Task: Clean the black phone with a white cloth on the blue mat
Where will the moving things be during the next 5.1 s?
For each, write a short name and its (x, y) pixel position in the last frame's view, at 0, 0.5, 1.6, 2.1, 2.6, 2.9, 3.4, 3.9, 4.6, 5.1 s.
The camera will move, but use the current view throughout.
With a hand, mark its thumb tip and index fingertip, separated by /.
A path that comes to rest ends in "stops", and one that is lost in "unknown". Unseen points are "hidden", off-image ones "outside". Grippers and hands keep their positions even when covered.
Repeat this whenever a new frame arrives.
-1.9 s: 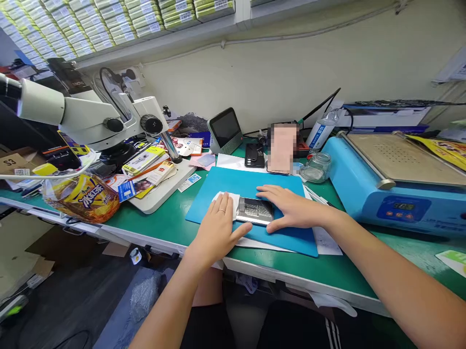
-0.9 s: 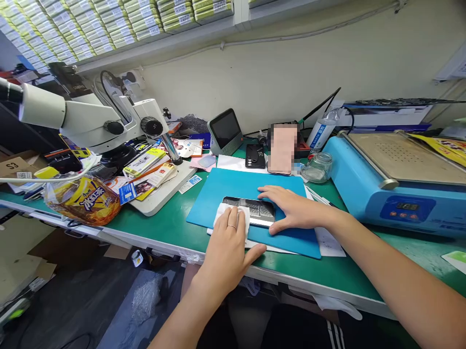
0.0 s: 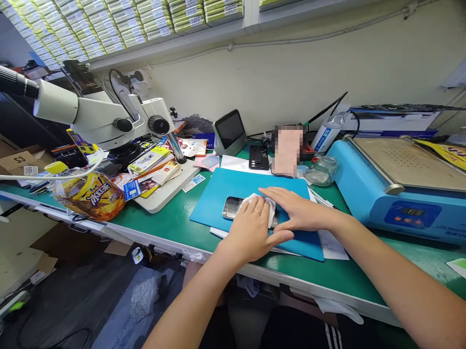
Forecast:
white cleaning cloth: (258, 207) (234, 212) (232, 207) (257, 212) (251, 209) (232, 208) (256, 214) (245, 207) (259, 211) (233, 206)
left hand: (294, 234)/(270, 201) (262, 243)/(244, 206) (258, 229)/(244, 200) (303, 256)/(270, 210) (286, 239)/(262, 203) (262, 234)/(243, 201) (304, 262)/(267, 213) (279, 233)/(257, 202) (311, 254)/(278, 210) (260, 229)/(243, 201)
right hand: (271, 231)/(257, 190) (271, 236)/(256, 189) (272, 235)/(256, 190) (270, 233)/(263, 206) (271, 233)/(261, 204) (271, 233)/(263, 206) (270, 233)/(262, 205) (271, 233)/(259, 199) (271, 231)/(256, 191) (270, 233)/(255, 190)

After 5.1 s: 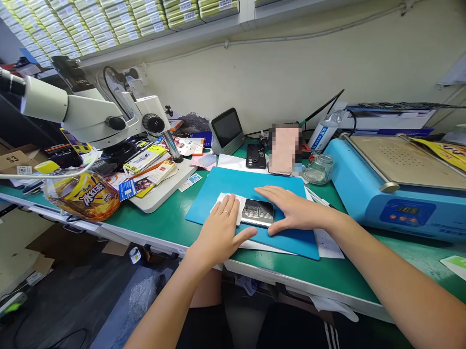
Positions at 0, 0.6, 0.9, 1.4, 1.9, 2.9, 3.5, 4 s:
white cleaning cloth: (229, 206) (256, 209) (236, 202) (247, 212) (243, 204) (251, 204) (251, 212) (233, 202)
left hand: (256, 228)/(240, 200) (299, 247)/(270, 207) (266, 224)/(248, 197) (288, 255)/(259, 212) (274, 227)/(256, 199) (284, 227)/(263, 198) (295, 259)/(263, 212) (262, 223)/(246, 197)

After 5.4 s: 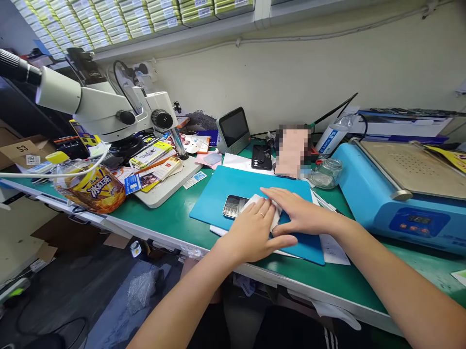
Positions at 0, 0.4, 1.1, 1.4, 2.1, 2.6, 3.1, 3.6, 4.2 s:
white cleaning cloth: (260, 207) (236, 208) (238, 209) (263, 210) (259, 210) (245, 203) (242, 212) (260, 213) (259, 208)
left hand: (299, 240)/(278, 203) (267, 242)/(248, 204) (266, 240)/(250, 205) (308, 255)/(280, 211) (303, 249)/(273, 207) (282, 226)/(257, 198) (275, 247)/(252, 208) (312, 269)/(272, 214) (302, 254)/(271, 208)

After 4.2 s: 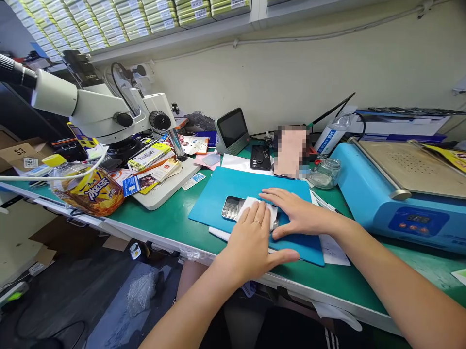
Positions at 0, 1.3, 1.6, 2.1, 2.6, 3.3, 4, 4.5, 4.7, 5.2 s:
white cleaning cloth: (258, 209) (243, 206) (259, 211) (249, 207) (232, 205) (237, 207) (255, 214) (262, 209) (260, 215) (257, 206)
left hand: (302, 255)/(270, 209) (284, 234)/(252, 199) (310, 258)/(273, 210) (294, 247)/(260, 204) (264, 229)/(244, 199) (270, 238)/(249, 204) (286, 258)/(268, 216) (309, 248)/(278, 203) (300, 268)/(275, 218) (299, 240)/(272, 202)

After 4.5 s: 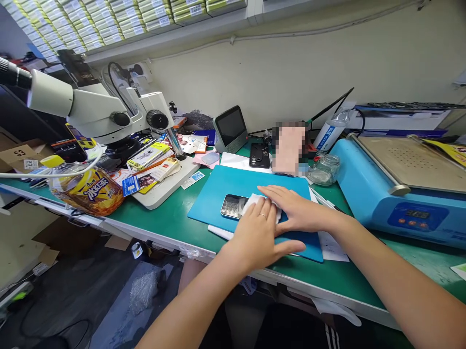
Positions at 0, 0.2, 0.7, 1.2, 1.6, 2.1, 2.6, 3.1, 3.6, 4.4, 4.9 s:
white cleaning cloth: (261, 207) (259, 213) (256, 204) (236, 202) (261, 212) (257, 206) (239, 203) (247, 212) (262, 210) (260, 212) (260, 208)
left hand: (308, 244)/(277, 200) (298, 264)/(274, 215) (297, 237)/(271, 199) (266, 226)/(246, 197) (303, 261)/(276, 215) (294, 234)/(270, 202) (269, 226)/(251, 198) (272, 241)/(258, 209) (304, 253)/(279, 212) (301, 261)/(276, 215) (307, 252)/(274, 207)

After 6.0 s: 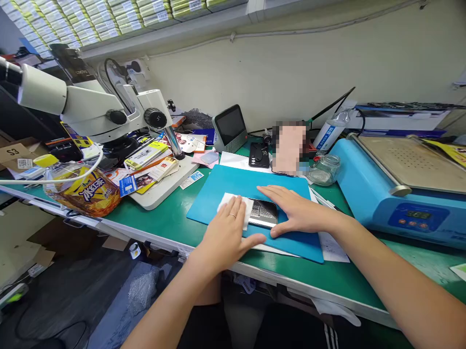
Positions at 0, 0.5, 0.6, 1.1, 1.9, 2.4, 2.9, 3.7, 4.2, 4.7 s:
white cleaning cloth: (235, 207) (231, 201) (229, 205) (230, 201) (230, 206) (227, 213) (231, 201) (227, 215) (231, 203) (228, 214)
left hand: (268, 239)/(246, 203) (255, 219)/(241, 194) (254, 228)/(239, 200) (255, 222)/(239, 195) (259, 231)/(240, 200) (254, 245)/(238, 207) (259, 222)/(242, 195) (257, 256)/(238, 210) (259, 229)/(242, 196) (256, 247)/(238, 208)

